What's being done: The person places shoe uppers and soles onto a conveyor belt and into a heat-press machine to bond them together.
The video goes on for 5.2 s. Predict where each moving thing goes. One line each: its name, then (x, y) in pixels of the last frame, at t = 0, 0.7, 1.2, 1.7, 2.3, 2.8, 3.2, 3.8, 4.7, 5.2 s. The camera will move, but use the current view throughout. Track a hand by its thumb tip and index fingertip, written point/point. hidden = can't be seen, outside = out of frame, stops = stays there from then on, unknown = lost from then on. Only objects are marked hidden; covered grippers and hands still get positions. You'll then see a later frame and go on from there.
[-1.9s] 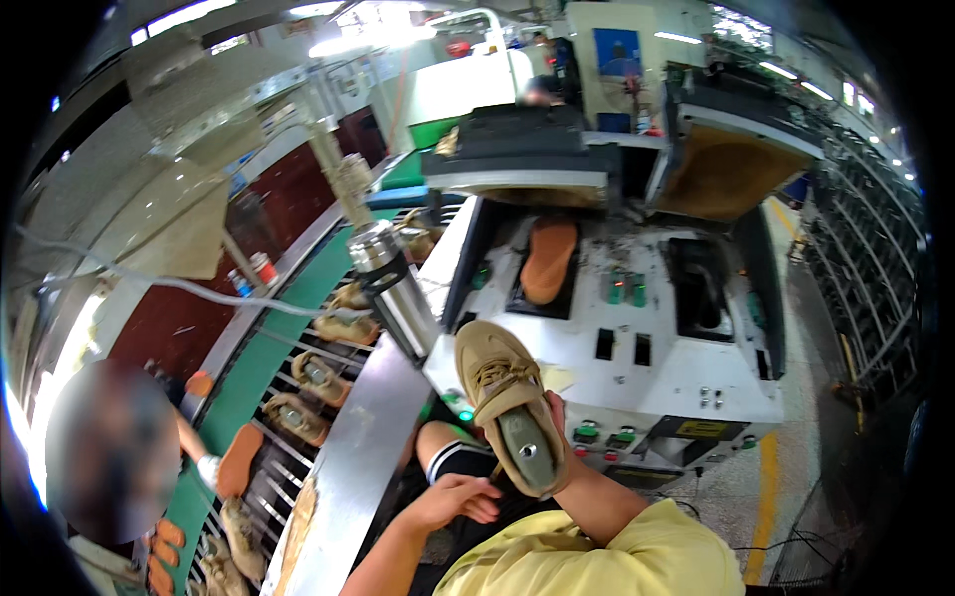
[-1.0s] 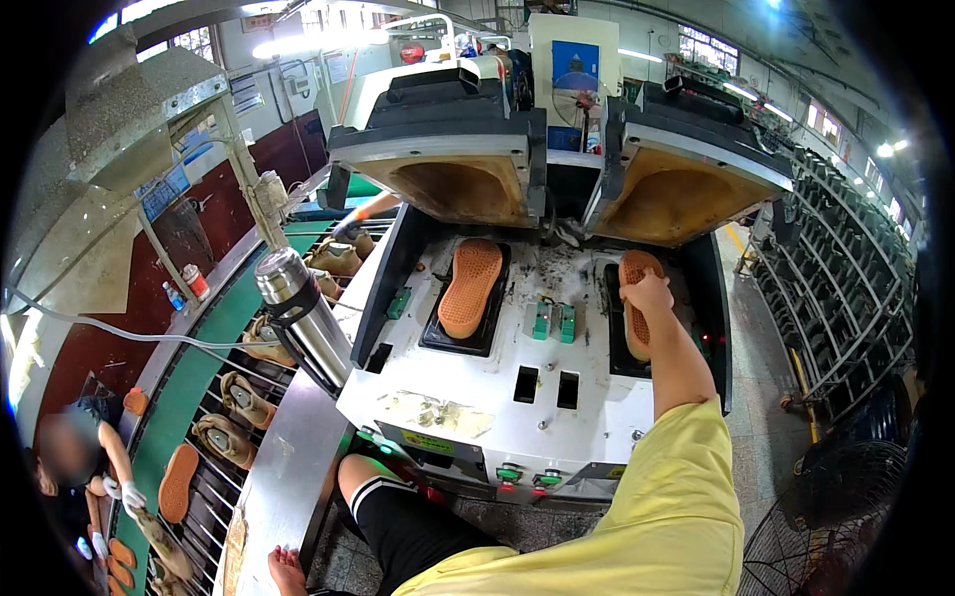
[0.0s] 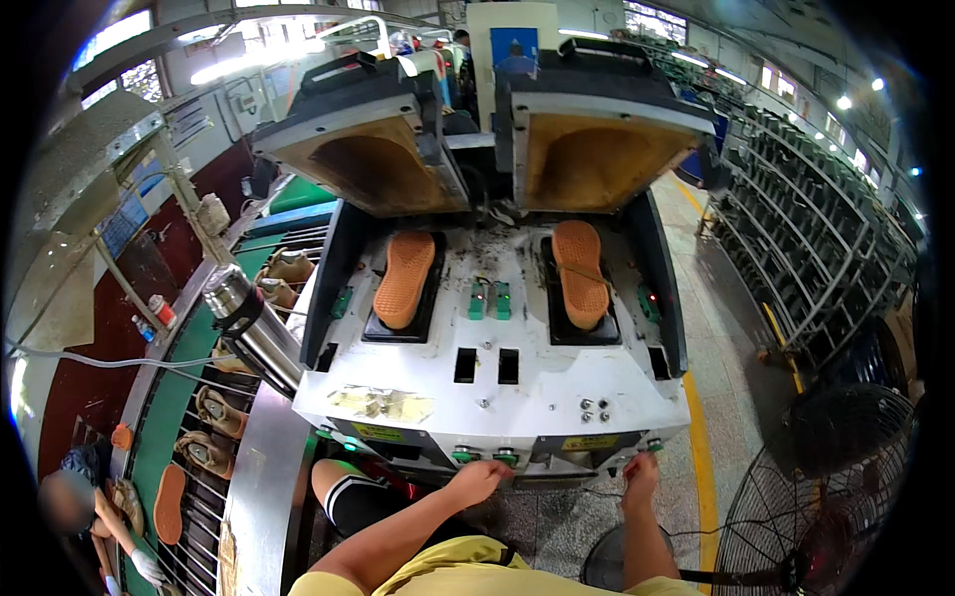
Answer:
tan shoe with orange sole: (403, 279) (413, 281) (448, 256) (310, 416) (202, 494) (208, 482) stops
tan shoe with orange sole: (169, 504) (169, 504) (169, 504) (169, 504) (169, 504) (169, 504) (169, 482) (197, 562) (274, 583) (417, 264)
left hand: (501, 471)/(505, 473) outside outside (268, 494)/(287, 461) (195, 494)/(194, 492) (196, 494)/(194, 501) (185, 507)/(165, 502) (209, 590)/(220, 588) (228, 593)/(253, 583) (266, 584)/(271, 587)
right hand: (638, 457)/(636, 465) (391, 272)/(431, 235) (427, 268)/(478, 245) (340, 410)/(326, 398) (301, 519)/(300, 500) (263, 507)/(257, 495) (262, 512)/(258, 504) (259, 516)/(251, 506) outside/(242, 559) (391, 262)/(415, 227)

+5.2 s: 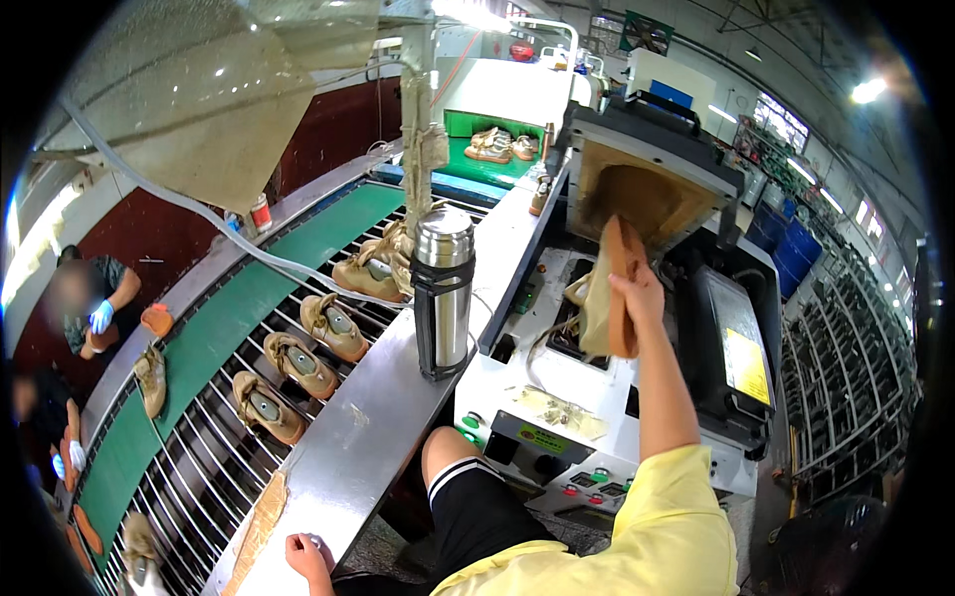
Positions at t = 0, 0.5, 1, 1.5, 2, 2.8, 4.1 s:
tan shoe with orange sole: hidden hidden hidden (720, 356) (720, 356) (724, 357) (347, 518)
tan shoe with orange sole: (613, 288) (601, 302) (596, 305) (585, 306) (587, 307) (587, 306) hidden
left hand: (298, 537)/(303, 541) (301, 543)/(306, 548) (300, 536)/(305, 542) (321, 514)/(322, 517) (319, 515)/(318, 518) (387, 481)/(400, 477) (346, 545)/(345, 520)
right hand: (611, 280)/(628, 259) (588, 287)/(608, 281) (583, 310)/(598, 304) (553, 295)/(555, 277) (569, 285)/(567, 279) (709, 361)/(737, 344) (387, 506)/(373, 497)

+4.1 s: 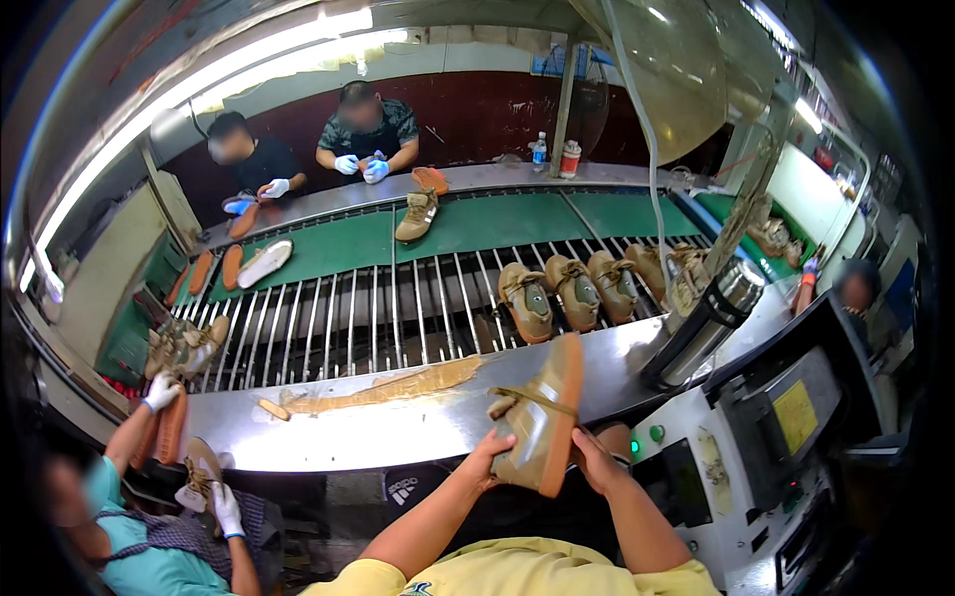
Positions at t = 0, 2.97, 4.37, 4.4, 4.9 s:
tan shoe with orange sole: (540, 417) (472, 302) stops
left hand: (516, 436)/(523, 421) (408, 426)/(392, 410) (413, 427)/(402, 412) stops

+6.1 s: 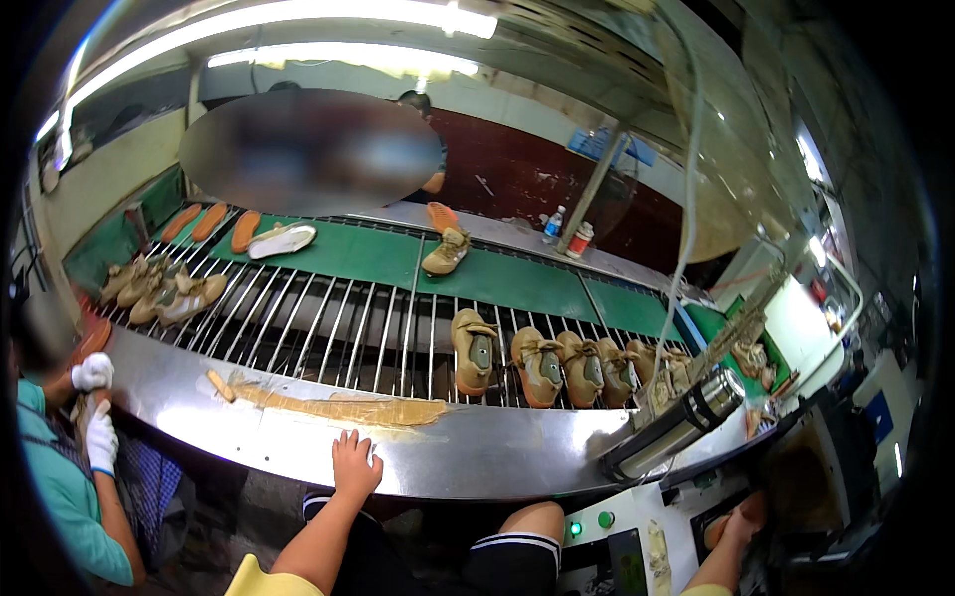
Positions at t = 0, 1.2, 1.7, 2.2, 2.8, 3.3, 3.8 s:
tan shoe with orange sole: (734, 523) (430, 425) (361, 334) (373, 338) stops
left hand: (374, 457)/(368, 444) (376, 446)/(396, 438) (355, 342)/(344, 327) (365, 378)/(350, 359) (371, 415)/(361, 397) (371, 415)/(362, 398) (360, 418)/(353, 403)
right hand: (740, 501)/(761, 506) (576, 505)/(581, 485) (595, 495)/(598, 493) (657, 510)/(668, 494) outside outside (635, 585)/(707, 559)

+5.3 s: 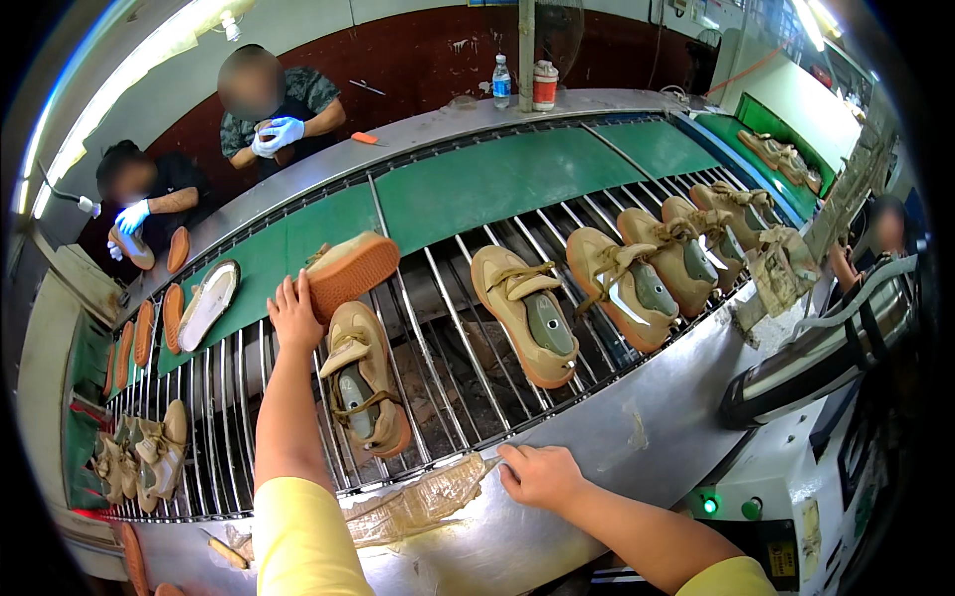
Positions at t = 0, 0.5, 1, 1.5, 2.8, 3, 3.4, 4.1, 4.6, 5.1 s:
tan shoe with orange sole: (346, 274) (345, 274) (254, 356) hidden (868, 433) (869, 437) (872, 457) (872, 457) hidden hidden
tan shoe with orange sole: hidden hidden hidden hidden (230, 397) (230, 397) (230, 397) (230, 397) (230, 397) (244, 372)
left hand: (319, 315)/(299, 270) (313, 305)/(321, 274) (280, 386)/(256, 334) outside (454, 527)/(448, 534) (460, 528)/(454, 534) (599, 535)/(593, 516) (514, 546)/(528, 530) (300, 460)/(284, 438) (251, 404)/(246, 367)
right hand: (507, 467)/(505, 454) (502, 471)/(503, 460) (493, 464)/(497, 455) outside (868, 411)/(885, 411) (867, 414)/(879, 420) outside (641, 550)/(681, 515) (630, 533)/(674, 508) (627, 541)/(665, 517)

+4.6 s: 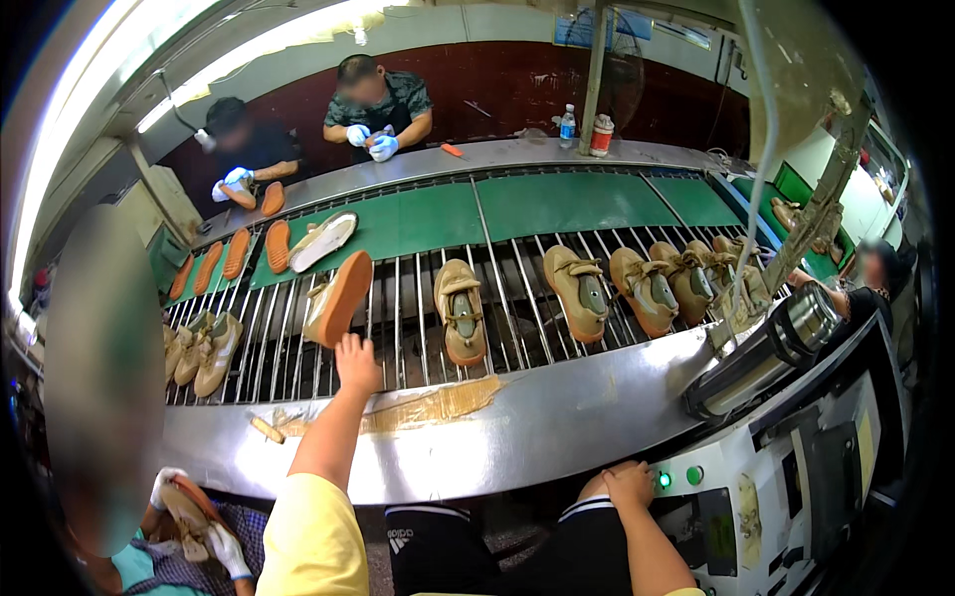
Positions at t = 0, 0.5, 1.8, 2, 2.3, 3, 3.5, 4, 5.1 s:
tan shoe with orange sole: (339, 299) (345, 295) (531, 528) (678, 564) outside (824, 577) (827, 583) (825, 578) hidden
left hand: (375, 363)/(369, 344) (335, 324)/(342, 294) (476, 538)/(536, 531) (592, 576)/(602, 568) (538, 510)/(544, 511) (440, 426)/(442, 437) (506, 466)/(502, 460) outside (673, 562)/(668, 565)
right hand: (607, 474)/(644, 465) (604, 480)/(636, 471) (575, 551)/(568, 492) (710, 560)/(686, 524) outside unknown

